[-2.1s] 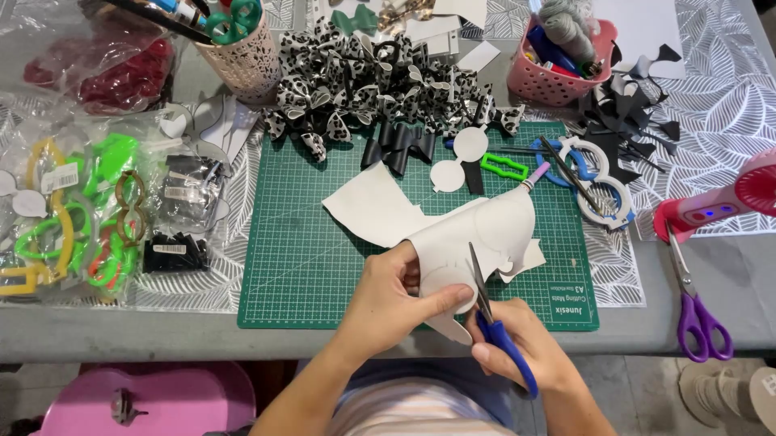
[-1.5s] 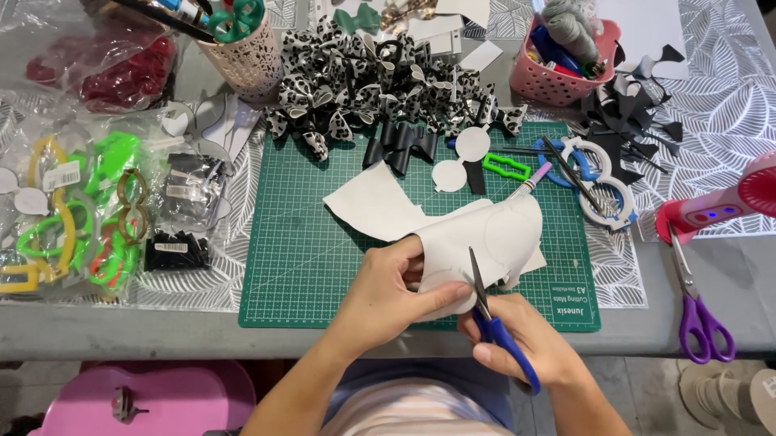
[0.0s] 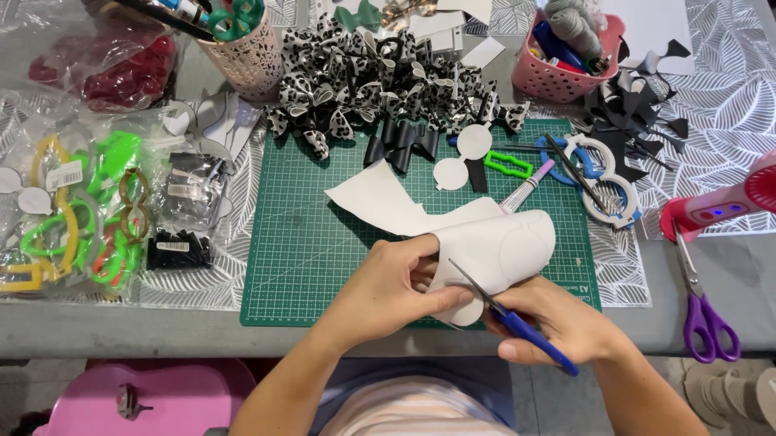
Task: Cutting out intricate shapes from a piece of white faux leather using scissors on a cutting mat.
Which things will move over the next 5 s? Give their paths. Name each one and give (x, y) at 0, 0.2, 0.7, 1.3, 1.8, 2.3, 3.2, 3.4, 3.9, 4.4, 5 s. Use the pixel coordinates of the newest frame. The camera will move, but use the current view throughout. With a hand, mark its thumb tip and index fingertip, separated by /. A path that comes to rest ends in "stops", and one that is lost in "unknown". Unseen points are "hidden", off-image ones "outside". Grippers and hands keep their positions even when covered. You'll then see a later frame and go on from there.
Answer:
blue-handled scissors: (509, 317) (509, 317) (510, 316) (496, 320) (478, 329) (481, 332) (504, 315) (504, 315) (504, 318) (505, 318) (489, 311)
left hand: (466, 298)/(454, 282) (468, 300)/(458, 283) (466, 303)/(440, 288) (461, 280)/(446, 275) (459, 282)/(458, 241) (464, 285)/(461, 245) (452, 296)/(441, 265) (452, 298)/(437, 266) (450, 302)/(445, 269) (459, 283)/(427, 252) (458, 298)/(438, 270)
right hand: (501, 351)/(507, 338) (500, 351)/(513, 339) (499, 350)/(516, 340) (473, 342)/(478, 339) (450, 337)/(449, 353) (448, 333)/(448, 347) (497, 350)/(501, 340) (497, 352)/(505, 339) (493, 354)/(502, 341) (498, 347)/(508, 347) (491, 348)/(494, 333)

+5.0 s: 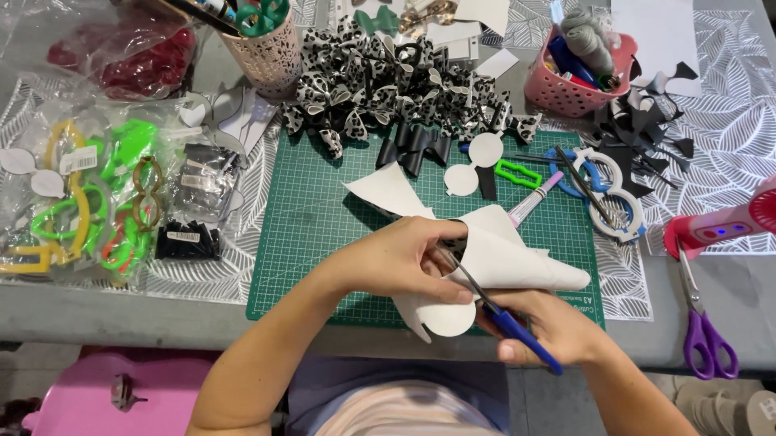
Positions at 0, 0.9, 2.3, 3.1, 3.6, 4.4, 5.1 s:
white faux leather sheet with leopard-print face: (485, 242) (455, 232) (464, 209) stops
two-lobed faux leather bow cutout: hidden (441, 296) (471, 230) (474, 235) (475, 235) (442, 233) (441, 239)
left hand: (470, 300)/(451, 271) (454, 305)/(480, 250) (472, 253)/(466, 211) (475, 262)/(465, 217) (477, 264)/(469, 220) (476, 257)/(468, 224) (478, 264)/(456, 216)
right hand: (500, 351)/(500, 338) (488, 349)/(492, 335) (493, 351)/(484, 333) (480, 332)/(483, 322) (481, 332)/(488, 327) (478, 328)/(468, 322) (482, 327)/(469, 320)

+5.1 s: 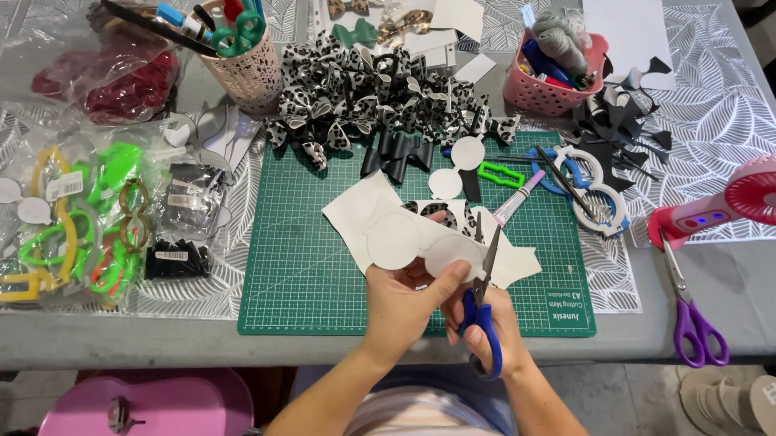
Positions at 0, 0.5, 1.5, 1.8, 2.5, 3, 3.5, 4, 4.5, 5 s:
two-lobed faux leather bow cutout: (426, 245) (426, 241) (425, 239) (425, 240) (432, 239) (435, 239) (437, 243) (439, 243) (449, 242) (451, 246)
right hand: (468, 330)/(459, 324) (468, 328)/(457, 316) (470, 329)/(464, 324) (471, 328)/(470, 324) (472, 330)/(468, 326) (472, 334)/(472, 336) (471, 332)/(469, 329) (473, 335)/(474, 338) (475, 340)/(473, 339) (475, 336)/(466, 327)

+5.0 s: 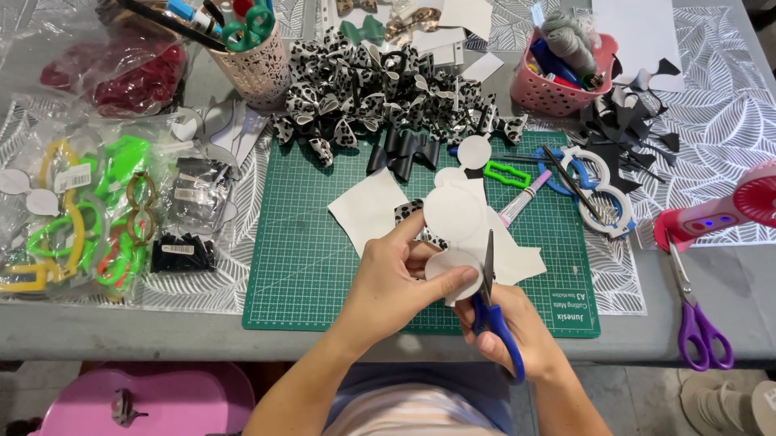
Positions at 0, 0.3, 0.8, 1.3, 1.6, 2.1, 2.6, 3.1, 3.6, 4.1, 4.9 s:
two-lobed faux leather bow cutout: (458, 245) (459, 245) (462, 248) (463, 252) (466, 255) (469, 262) (472, 265) stops
left hand: (473, 275)/(462, 221) (471, 275)/(465, 218) (468, 275)/(461, 209) (464, 279)/(461, 209) (462, 278)/(459, 206) (469, 287)/(469, 209) (469, 292)/(479, 212) (465, 287)/(475, 214) (465, 290)/(479, 217) (470, 273)/(455, 236) (468, 269)/(472, 256)
right hand: (482, 335)/(471, 326) (479, 335)/(478, 333) (482, 338)/(479, 333) (481, 336)/(487, 336) (487, 343)/(496, 339) (491, 341)/(490, 333) (495, 346)/(503, 337) (497, 349)/(509, 339) (495, 345)/(502, 334) (480, 336)/(490, 337) (454, 328)/(459, 324)

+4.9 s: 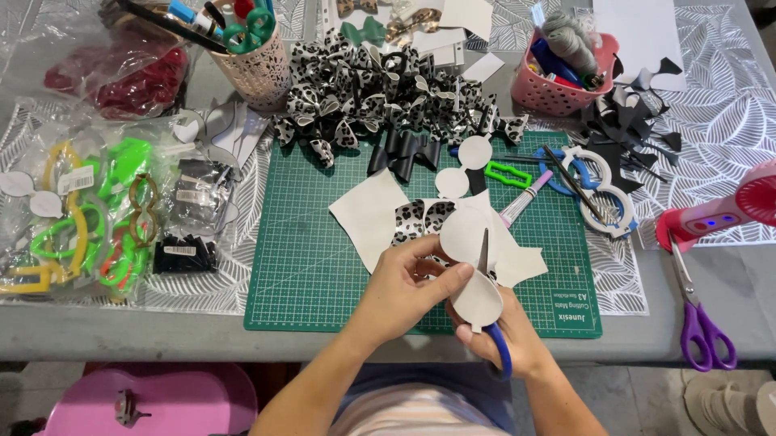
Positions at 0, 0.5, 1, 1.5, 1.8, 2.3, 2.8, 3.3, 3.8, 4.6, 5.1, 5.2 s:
two-lobed faux leather bow cutout: (473, 266) (473, 269) (475, 270) (481, 265) (485, 270) (490, 274) (495, 271) (487, 268) (485, 268) (476, 265) stops
left hand: (468, 268)/(472, 254) (469, 272)/(471, 261) (470, 272)/(475, 258) (474, 256)/(472, 248) (481, 266)/(477, 255) (476, 269)/(469, 262) (475, 269)/(472, 259) (480, 258)/(472, 265) (477, 261)/(470, 265) (479, 263)/(475, 261) (475, 262)/(460, 276) (478, 266)/(466, 280)
right hand: (455, 326)/(460, 323) (455, 331)/(466, 329) (455, 326)/(464, 329) (463, 325)/(470, 330) (461, 329)/(459, 325) (459, 331)/(456, 318) (458, 325)/(459, 318) (455, 325)/(456, 322) (463, 323)/(465, 320) (470, 325)/(470, 319) (472, 329)/(480, 334) (478, 331)/(480, 325)

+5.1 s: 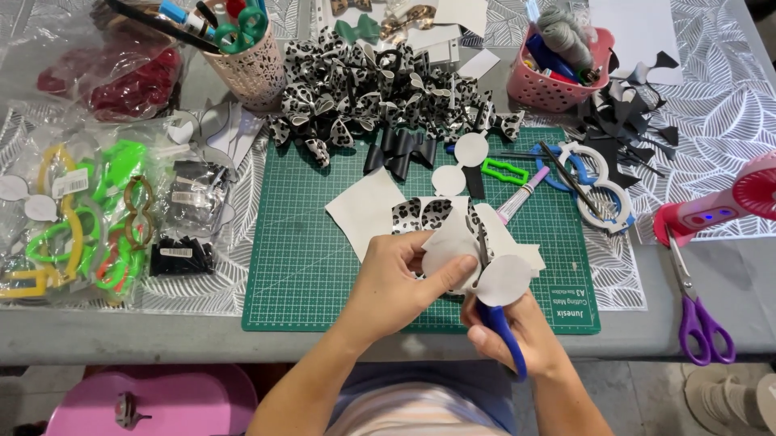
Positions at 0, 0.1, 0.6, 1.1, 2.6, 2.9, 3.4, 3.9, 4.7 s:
blue-handled scissors: (491, 312) (490, 311) (496, 312) (494, 271) (495, 287) (497, 295) stops
two-lobed faux leather bow cutout: (473, 266) (473, 264) (476, 266) (477, 259) (471, 282) (467, 282) (463, 281) (465, 282) (460, 286)
left hand: (471, 261)/(456, 275) (474, 265)/(462, 278) (476, 269)/(461, 279) (479, 254)/(484, 236) (475, 253)/(461, 273) (472, 254)/(436, 279) (474, 253)/(462, 273) (475, 260)/(453, 278) (475, 265)/(467, 280)
right hand: (468, 328)/(477, 332) (474, 329)/(477, 324) (477, 327)/(476, 323) (470, 295)/(466, 283) (499, 339)/(464, 308) (483, 328)/(471, 316) (485, 336)/(476, 313) (479, 328)/(483, 318) (482, 326)/(496, 320)

